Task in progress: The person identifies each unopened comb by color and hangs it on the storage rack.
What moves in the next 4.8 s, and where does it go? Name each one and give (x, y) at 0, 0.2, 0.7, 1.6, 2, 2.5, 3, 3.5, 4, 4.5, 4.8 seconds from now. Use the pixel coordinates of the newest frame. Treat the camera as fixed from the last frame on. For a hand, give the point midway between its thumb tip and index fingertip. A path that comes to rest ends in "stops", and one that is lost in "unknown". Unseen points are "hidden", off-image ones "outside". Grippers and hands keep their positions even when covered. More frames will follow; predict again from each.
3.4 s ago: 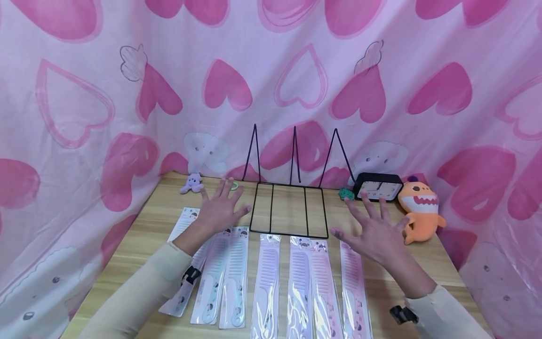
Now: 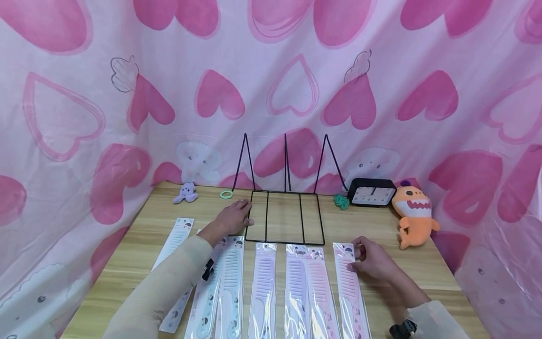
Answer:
pink comb in clear packaging: (349, 296) (349, 295) (353, 286) (346, 240) (340, 230) (336, 223) (329, 206) (326, 193) (323, 185) (321, 179) (321, 177)
right hand: (353, 259) (354, 259) (357, 243) (361, 209) (360, 202) (354, 194) (346, 178) (341, 166) (338, 159) (336, 153) (335, 152)

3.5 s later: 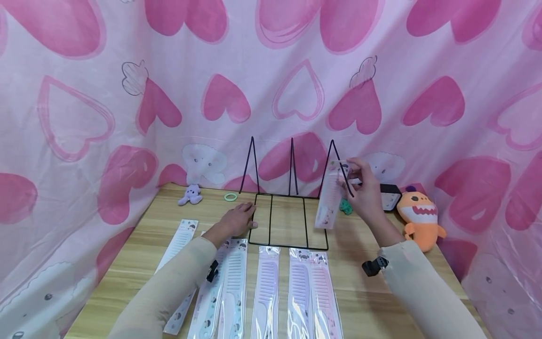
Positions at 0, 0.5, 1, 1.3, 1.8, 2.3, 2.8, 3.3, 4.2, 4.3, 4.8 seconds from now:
pink comb in clear packaging: (331, 197) (328, 188) (326, 182) (326, 181) stops
right hand: (346, 169) (343, 162) (341, 157) (340, 156) (348, 175) (340, 223) (326, 260) (322, 267) (324, 268) (323, 267) (325, 263)

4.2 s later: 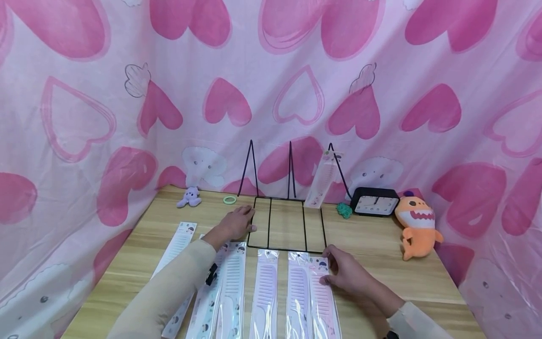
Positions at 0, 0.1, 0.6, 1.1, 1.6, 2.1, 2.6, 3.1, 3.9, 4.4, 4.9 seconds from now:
pink comb in clear packaging: (323, 310) (323, 310) (324, 306) (328, 302) (334, 287) (338, 266) (339, 244) (339, 239) (331, 218) (327, 201) (325, 195)
right hand: (322, 271) (322, 271) (324, 267) (328, 260) (337, 243) (347, 227) (358, 215) (358, 209) (349, 190) (344, 177) (341, 170)

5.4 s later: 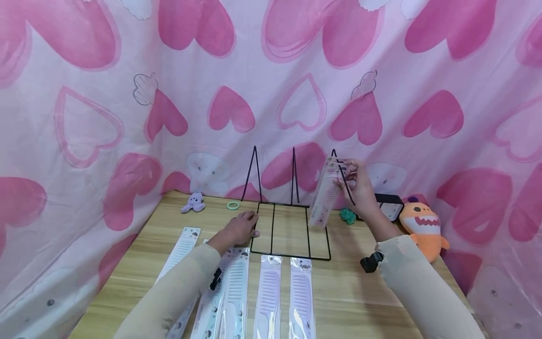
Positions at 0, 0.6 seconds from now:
right hand: (342, 170) (355, 175)

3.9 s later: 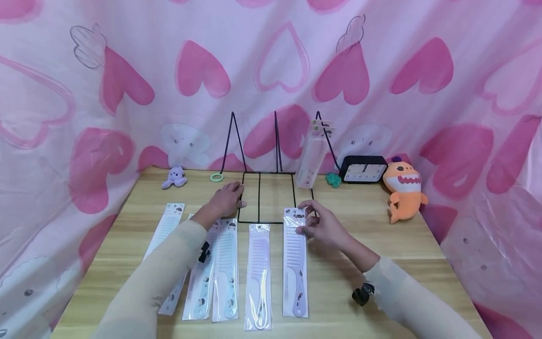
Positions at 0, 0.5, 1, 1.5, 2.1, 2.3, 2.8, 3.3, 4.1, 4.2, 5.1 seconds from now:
purple comb in clear packaging: (296, 262) (295, 243) (287, 224) (281, 211) (278, 205) (278, 199) (275, 181) (274, 169) (272, 159) stops
right hand: (300, 221) (301, 205) (294, 194) (288, 183) (285, 176) (285, 170) (284, 154) (283, 142) (283, 133) (282, 133) (283, 147)

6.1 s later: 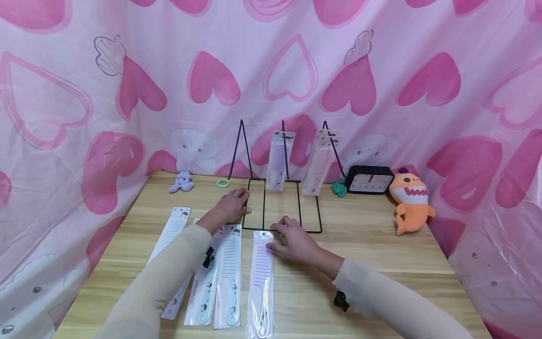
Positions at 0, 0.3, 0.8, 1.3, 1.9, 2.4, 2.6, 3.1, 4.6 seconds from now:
purple comb in clear packaging: (261, 282) (261, 282) (262, 284) (263, 283) (275, 258) (283, 238) (283, 232) (285, 216) (281, 178)
right hand: (268, 239) (265, 242) (268, 245) (270, 241) (283, 215) (291, 203) (292, 200) (295, 186) (290, 149)

